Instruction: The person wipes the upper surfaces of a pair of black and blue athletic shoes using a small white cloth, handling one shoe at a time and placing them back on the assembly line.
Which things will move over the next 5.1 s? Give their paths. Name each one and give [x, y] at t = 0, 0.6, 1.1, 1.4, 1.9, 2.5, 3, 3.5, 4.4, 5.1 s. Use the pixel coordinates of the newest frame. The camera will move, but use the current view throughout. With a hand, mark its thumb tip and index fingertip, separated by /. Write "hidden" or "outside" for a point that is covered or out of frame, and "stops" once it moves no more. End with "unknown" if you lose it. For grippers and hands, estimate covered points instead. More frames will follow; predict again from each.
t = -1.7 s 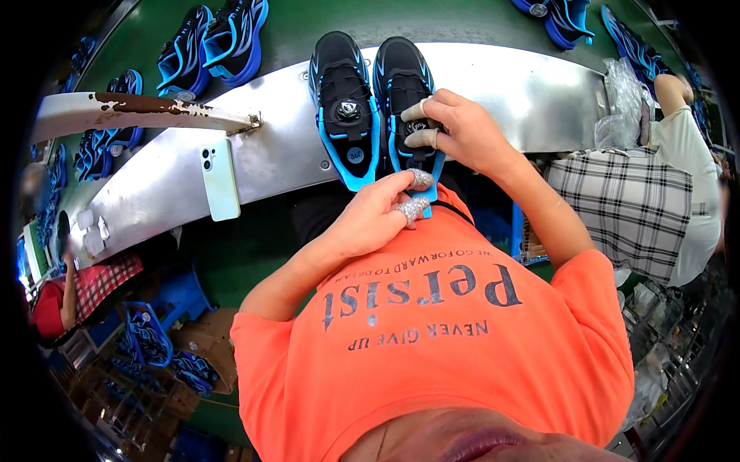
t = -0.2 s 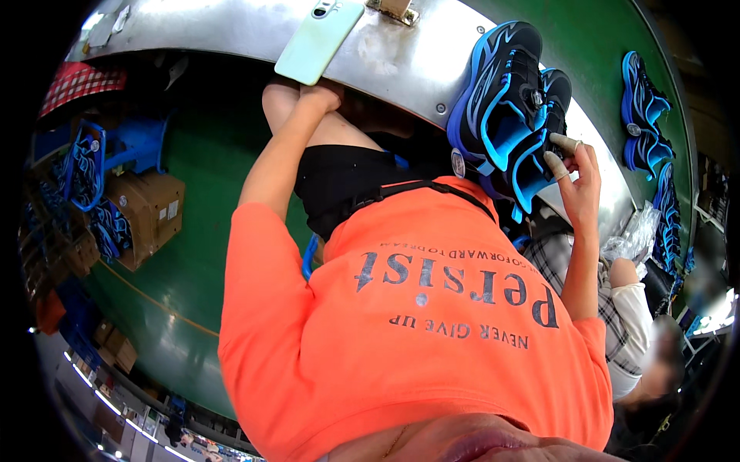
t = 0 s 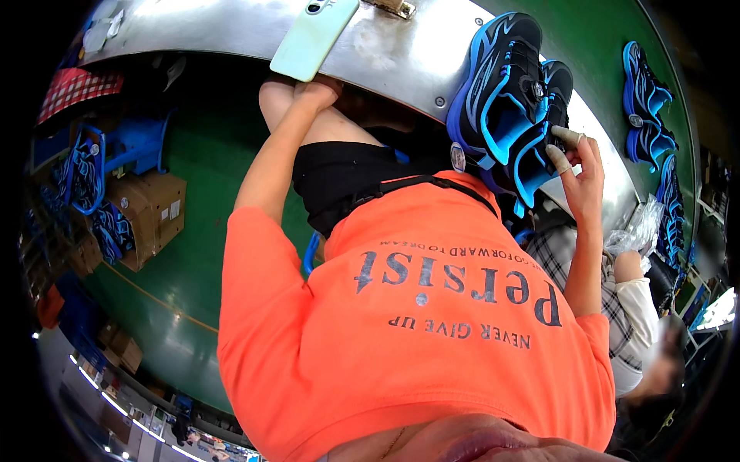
black and blue athletic shoe: [541, 136] [538, 133] [536, 132] [537, 129] [526, 120] [528, 114] [534, 122] [528, 121] [523, 127] [522, 129]
left hand: [340, 77]/[334, 62] [346, 96]/[341, 77] [430, 129]/[457, 124] [519, 170]/[524, 161] [526, 154]/[528, 149] [531, 157]/[528, 152] [524, 163]/[532, 160] [516, 164]/[526, 161] [513, 168]/[517, 171] [516, 168]/[520, 173]
right hand: [551, 152]/[557, 132] [550, 154]/[551, 129] [544, 146]/[552, 129] [545, 156]/[547, 130] [546, 108]/[539, 91] [566, 180]/[579, 154] [593, 172]/[587, 150] [560, 151]/[561, 127] [530, 166]/[538, 139] [523, 158]/[538, 141]

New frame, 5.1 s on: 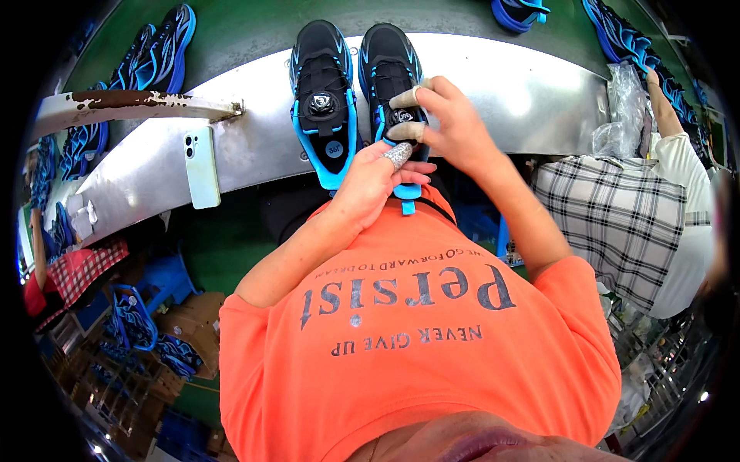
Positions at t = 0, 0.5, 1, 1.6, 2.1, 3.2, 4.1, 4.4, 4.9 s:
black and blue athletic shoe: [323, 102] [323, 102] [323, 92] [323, 91] [316, 84] [311, 88] [301, 93] [298, 96] [300, 106]
left hand: [405, 145]/[421, 145] [358, 106]/[349, 79] [330, 106]/[328, 77] [324, 97]/[326, 67] [307, 141]/[325, 127] [308, 102]/[301, 84] [310, 151]/[324, 132] [309, 142]/[325, 124] [314, 149]/[325, 128]
right hand: [401, 130]/[398, 105] [384, 59]/[374, 32] [302, 52]/[295, 30] [306, 52]/[298, 30] [337, 92]/[300, 76] [326, 125]/[301, 71] [314, 111]/[301, 84] [318, 107]/[298, 87] [313, 112]/[301, 95]

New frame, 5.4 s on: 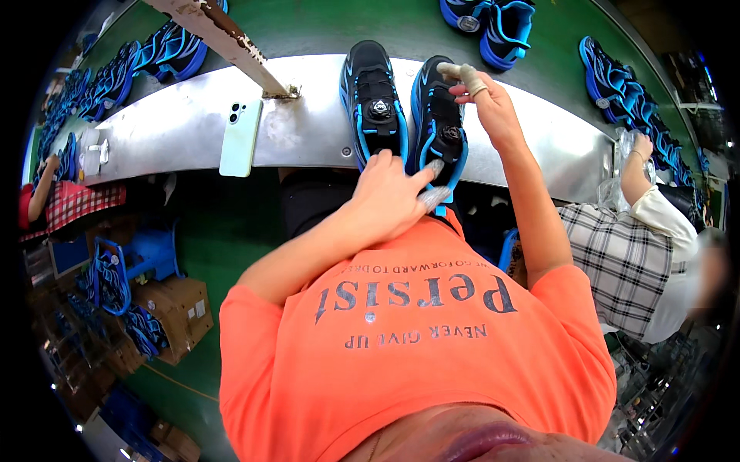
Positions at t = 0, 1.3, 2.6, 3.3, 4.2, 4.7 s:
black and blue athletic shoe: [373, 106] [284, 4] stops
black and blue athletic shoe: [439, 127] outside stops
black and blue athletic shoe: [466, 14] [446, 25] [383, 126] [391, 122] [397, 117] [402, 112]
black and blue athletic shoe: [508, 32] [485, 80] [457, 140] [467, 137] [454, 126] [457, 124]
left hand: [434, 196]/[423, 175] [380, 130]/[386, 114] [404, 142]/[417, 130] [377, 153]/[375, 107] [409, 138]/[418, 130] [413, 119]/[420, 92]
right hand: [466, 67]/[444, 71] [467, 53]/[468, 48] [489, 155]/[471, 123] [471, 171]/[490, 122] [464, 152]/[454, 133] [468, 146]/[461, 125]

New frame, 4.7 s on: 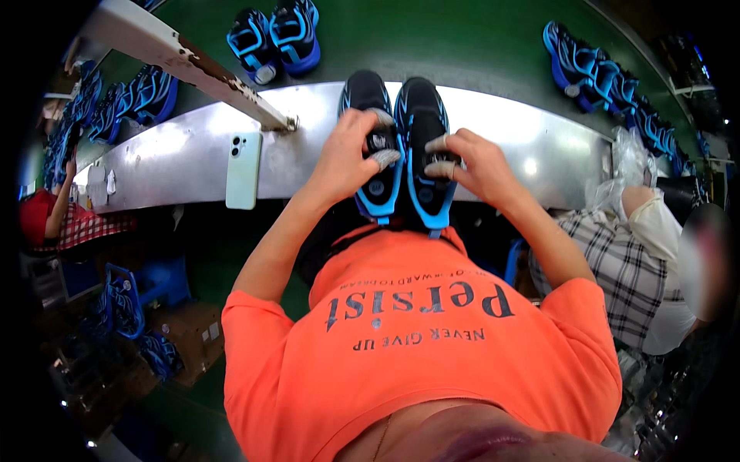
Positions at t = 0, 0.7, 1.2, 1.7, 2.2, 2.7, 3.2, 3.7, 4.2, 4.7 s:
left hand: [383, 149]/[387, 122] [432, 203]/[442, 197] [433, 195]/[442, 194] [431, 194]/[440, 189] [431, 197]/[442, 193] [433, 194]/[443, 191] [431, 194]/[442, 192] [381, 163]/[389, 135] [371, 159]/[374, 126] [367, 170]/[386, 147]
right hand: [439, 171]/[431, 150] [437, 170]/[425, 146] [437, 180]/[429, 161] [432, 174]/[423, 155] [437, 176]/[422, 158] [437, 184]/[420, 163] [431, 177]/[418, 157] [410, 123]/[403, 110] [394, 106]/[386, 100] [389, 108]/[381, 104]

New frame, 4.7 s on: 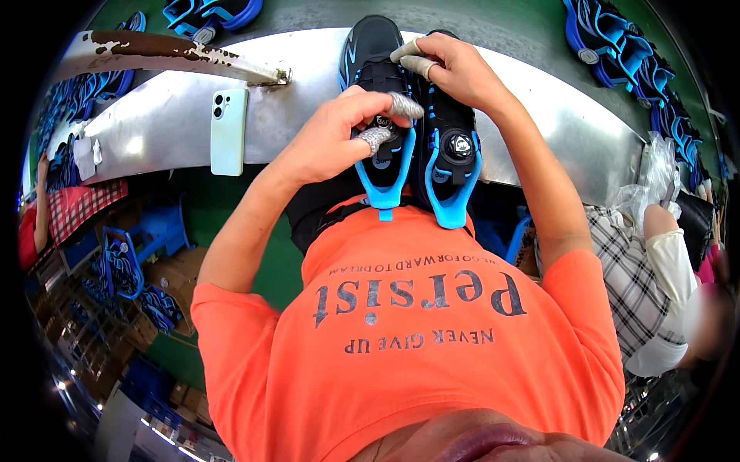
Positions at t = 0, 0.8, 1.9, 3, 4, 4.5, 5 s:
black and blue athletic shoe: [380, 115] [374, 114] [380, 111] [379, 111] [355, 96] [355, 107] [352, 109]
black and blue athletic shoe: [450, 133] [447, 132] [447, 132] [448, 130] [437, 114] stops
left hand: [378, 142]/[404, 114] [381, 153]/[395, 139] [382, 158]/[396, 150] [379, 165]/[397, 151] [408, 185]/[416, 167] [371, 138]/[383, 126] [372, 145]/[388, 133]
right hand: [411, 62]/[400, 55] [389, 127]/[374, 104] [382, 65]/[365, 53] [435, 92]/[423, 77] [483, 107]/[474, 95] [375, 113]/[351, 94] [366, 116]/[356, 97]

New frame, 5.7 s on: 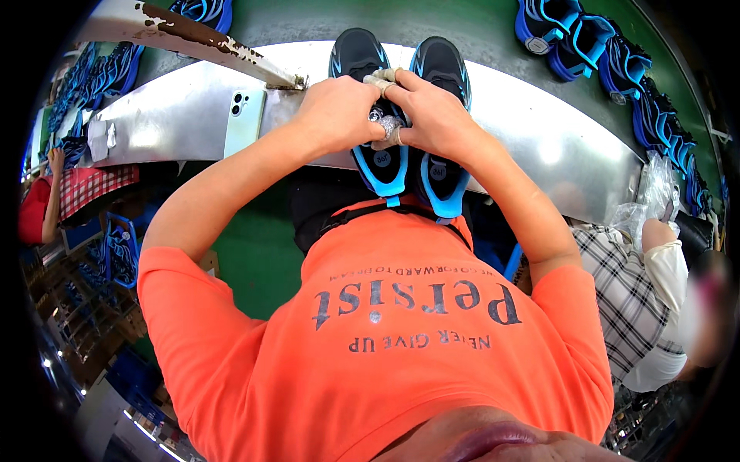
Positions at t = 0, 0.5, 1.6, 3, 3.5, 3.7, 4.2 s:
black and blue athletic shoe: [370, 113] [357, 114] [354, 132] outside stops
black and blue athletic shoe: [442, 127] [442, 127] [447, 139] outside stops
black and blue athletic shoe: [546, 21] [546, 21] [546, 21] [422, 102] [423, 115] [423, 116] [436, 126]
black and blue athletic shoe: [580, 46] [580, 46] [580, 46] [492, 106] [498, 123] [502, 125] [520, 145]
left hand: [370, 130]/[361, 107] [357, 160]/[365, 149] [431, 215]/[426, 189] [410, 133]/[388, 93] [408, 139]/[430, 130] [423, 157]/[432, 143] [440, 176]/[450, 146]
right hand: [394, 130]/[379, 90] [380, 135]/[352, 108] [403, 95]/[398, 64] [447, 208]/[437, 178] [500, 145]/[489, 109] [491, 163]/[480, 145] [503, 157]/[499, 130]

